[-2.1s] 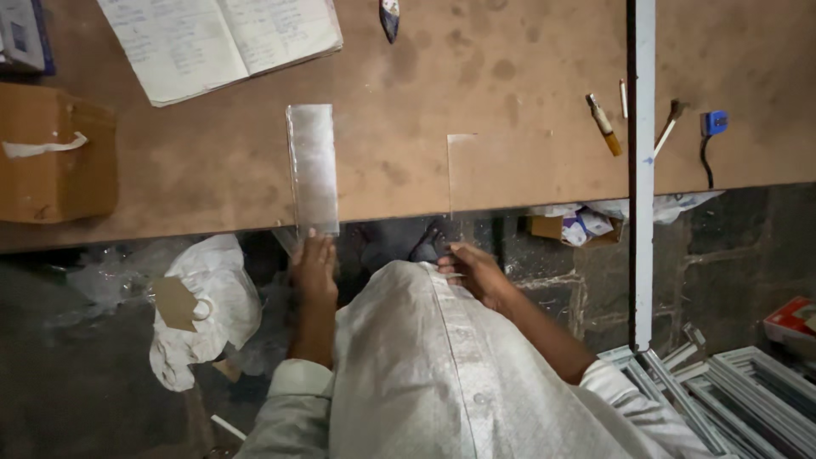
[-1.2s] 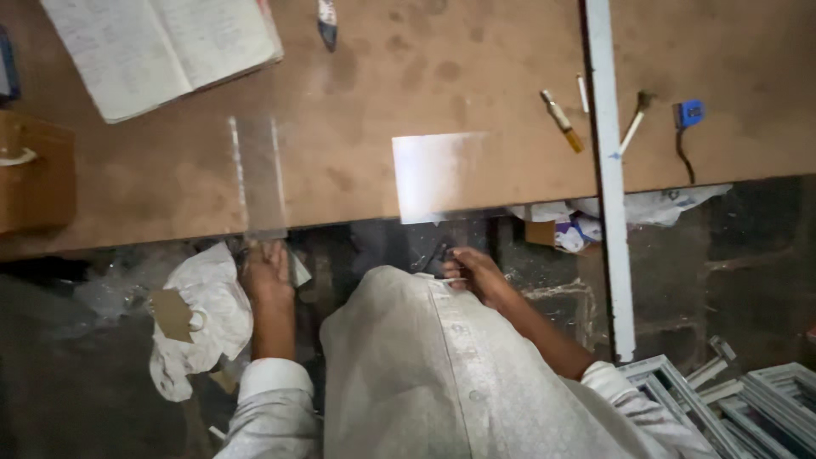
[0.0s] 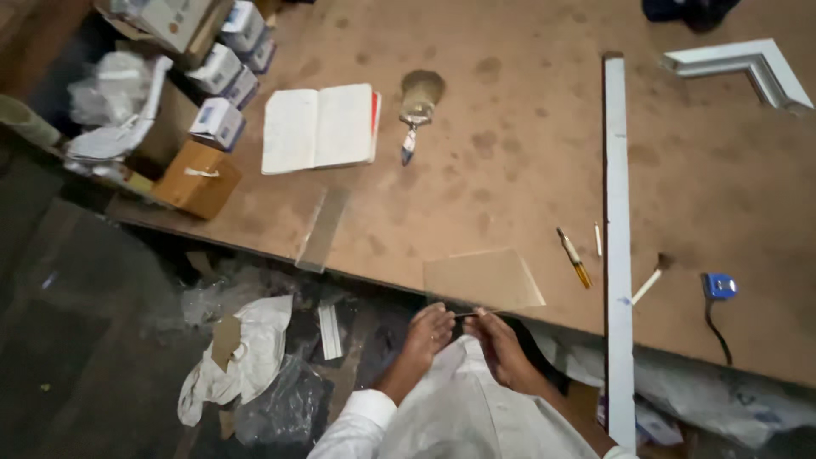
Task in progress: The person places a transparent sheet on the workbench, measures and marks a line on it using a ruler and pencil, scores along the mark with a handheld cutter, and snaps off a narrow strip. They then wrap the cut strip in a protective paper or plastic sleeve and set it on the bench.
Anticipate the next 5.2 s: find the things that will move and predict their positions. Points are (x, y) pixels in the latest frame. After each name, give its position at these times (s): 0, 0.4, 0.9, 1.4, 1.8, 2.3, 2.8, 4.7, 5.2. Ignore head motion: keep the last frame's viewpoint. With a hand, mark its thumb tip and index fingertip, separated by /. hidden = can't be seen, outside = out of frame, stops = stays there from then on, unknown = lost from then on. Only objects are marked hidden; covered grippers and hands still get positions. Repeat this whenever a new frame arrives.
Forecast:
rectangular clear glass sheet: (482, 280) (482, 280) (468, 263) (460, 251) (457, 249) (460, 239) stops
long white straightedge: (618, 236) (618, 236) (618, 236) (618, 236) (618, 236) (618, 236) (618, 236) (618, 236) (631, 247)
left hand: (442, 306)/(443, 302) (430, 294)/(439, 298) (431, 289)/(432, 286) (439, 262)/(446, 260) (410, 265)/(420, 270) (440, 342)/(435, 332) (443, 323)/(441, 307) unknown
right hand: (484, 313)/(474, 312) (475, 296)/(469, 296) (516, 291)/(496, 293) (589, 389)/(569, 384) (567, 368)/(554, 367) (524, 338)/(513, 339) (559, 327)/(555, 323) (721, 365)/(729, 365) (624, 304)/(626, 303)

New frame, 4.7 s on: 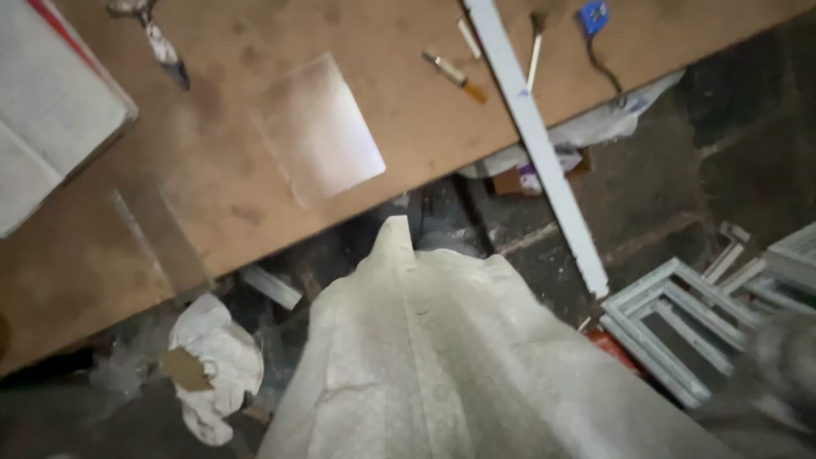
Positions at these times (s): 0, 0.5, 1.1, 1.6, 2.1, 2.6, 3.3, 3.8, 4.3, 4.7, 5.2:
blue tape measure: (593, 17) (593, 17) (593, 17) (593, 17) (593, 17) (585, 22) (382, 195) (372, 255) (382, 229) (404, 201) (461, 198)
white pencil: (469, 38) (469, 38) (469, 38) (469, 38) (469, 38) (469, 38) (469, 38) (449, 30) (454, 77) (460, 126) (469, 155)
glass cutter with amber handle: (454, 75) (454, 75) (445, 72) (456, 119) (464, 89) stops
long white straightedge: (506, 57) (500, 35) (496, 52) stops
right hand: (683, 148)/(690, 143) (516, 96)/(518, 95) (455, 84)/(437, 60) (456, 123)/(448, 117) (476, 90)/(474, 79) (574, 28)/(581, 11) (449, 81)/(445, 67) (450, 31)/(457, 26) (458, 68)/(445, 57) (457, 131)/(447, 129) (461, 183)/(457, 171)

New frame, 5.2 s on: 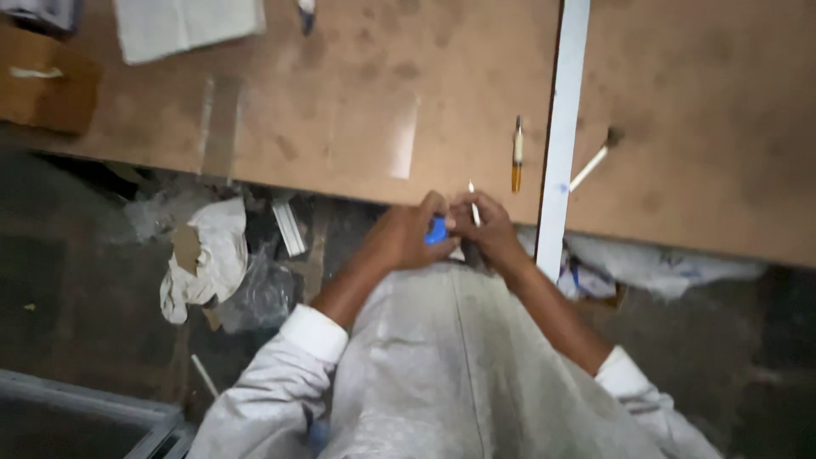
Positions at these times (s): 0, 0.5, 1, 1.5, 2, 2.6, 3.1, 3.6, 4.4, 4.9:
blue tape measure: (436, 231) (328, 172) (269, 107) (288, 79) (284, 71) (283, 63) stops
white pencil: (474, 204) (470, 143) (457, 163) (421, 216) (407, 145) (385, 79) (387, 75) (383, 70) (388, 76) (388, 75)
left hand: (454, 243)/(439, 209) (343, 186)/(352, 169) (284, 117)/(288, 122) (300, 86)/(303, 89) (296, 81)/(298, 82) (294, 82)/(292, 79) stops
right hand: (452, 222)/(456, 212) (454, 183)/(466, 159) (441, 162)/(461, 160) (410, 213)/(424, 213) (417, 145)/(408, 144) (386, 88)/(390, 86) (387, 84)/(391, 79) (383, 78)/(388, 75) (387, 85)/(388, 83) (388, 83)/(392, 82)

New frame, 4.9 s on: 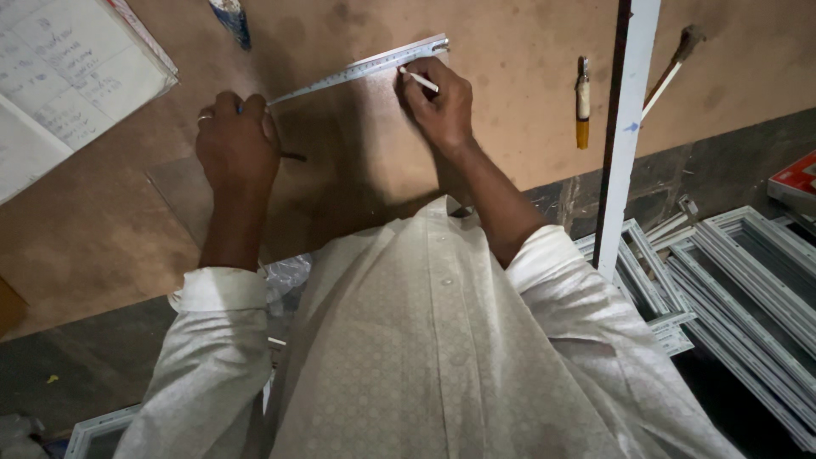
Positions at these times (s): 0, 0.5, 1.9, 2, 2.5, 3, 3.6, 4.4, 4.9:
blue tape measure: (251, 108) (252, 110) (302, 224) stops
white pencil: (421, 79) (418, 80) (512, 199) (504, 199) (445, 201) (441, 196) (438, 196) (438, 196) (471, 184)
left hand: (265, 116)/(259, 108) (266, 116)/(259, 107) (312, 218)/(310, 213) stops
right hand: (409, 75)/(412, 69) (406, 75)/(409, 71) (505, 196)/(507, 188) (496, 198)/(496, 190) (439, 202)/(440, 192) (430, 193)/(434, 193) (427, 194)/(431, 190) (428, 196)/(430, 190) (460, 179)/(462, 171)

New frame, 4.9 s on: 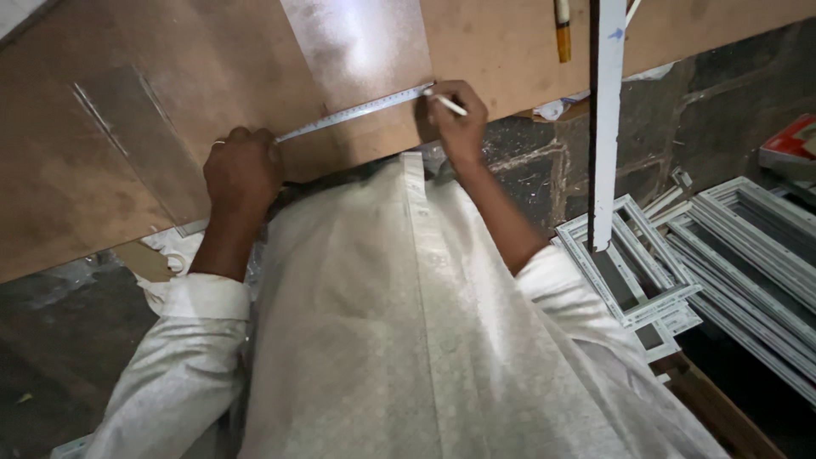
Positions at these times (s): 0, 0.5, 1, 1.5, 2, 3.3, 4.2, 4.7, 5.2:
rectangular clear glass sheet: (360, 46) (360, 46) (360, 46) (360, 46) (360, 46) (376, 28) outside stops
blue tape measure: (260, 145) (320, 137) (478, 82) (556, 11) stops
white pencil: (447, 103) (531, 90) (591, 91) outside outside stops
long white straightedge: (611, 23) (611, 23) (611, 23) (611, 23) outside outside outside outside outside
left hand: (273, 145)/(268, 144) (331, 150)/(328, 137) (480, 81)/(459, 69) (489, 89)/(476, 60) (445, 178)/(429, 169) (386, 97)/(356, 46) (396, 60)/(376, 8) (425, 111)/(398, 43) (412, 56)/outside
right hand: (435, 98)/(436, 90) (496, 91)/(500, 82) (538, 100)/(538, 89) outside (585, 78)/(615, 21) (583, 55)/(591, 41) (468, 158)/(494, 147) (462, 165)/(482, 140) (453, 185)/(472, 159)

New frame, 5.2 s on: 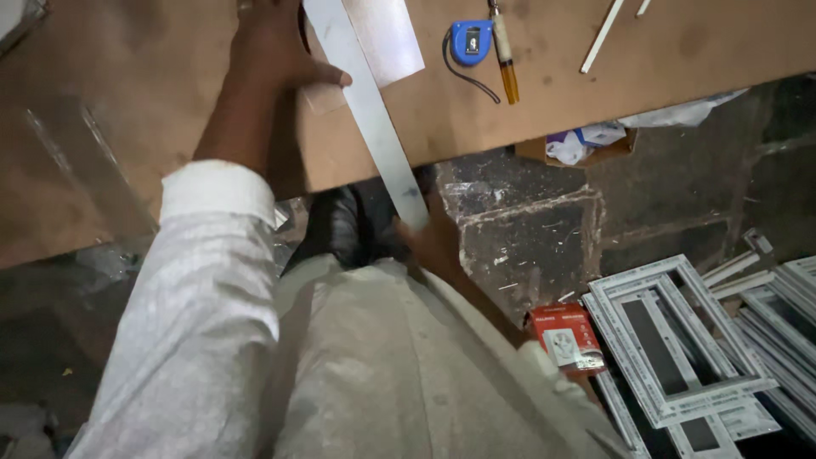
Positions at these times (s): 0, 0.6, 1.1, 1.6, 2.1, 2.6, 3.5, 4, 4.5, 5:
long white straightedge: (333, 26) (330, 22) (331, 29) (326, 28) (330, 47) (328, 45) (329, 32) (332, 39) (338, 33) (343, 22)
small white-handled brush: (606, 28) (606, 28) (606, 28) (606, 28) (606, 28) (606, 28) (606, 28) (606, 28) (606, 28) outside
left hand: (341, 85)/outside (338, 99)/outside (336, 97)/outside (331, 100)/outside (336, 97)/(308, 20) (337, 95)/(308, 11) (335, 98)/outside (337, 97)/(310, 0) (341, 96)/outside (350, 98)/outside
right hand: (395, 221)/(423, 195) (412, 268)/(441, 245) (404, 272)/(430, 254) (398, 274)/(422, 259) (405, 276)/(430, 259) (408, 272)/(434, 259) (408, 271)/(430, 256) (409, 274)/(434, 257) (514, 162)/(520, 181) (540, 25)/(548, 14)

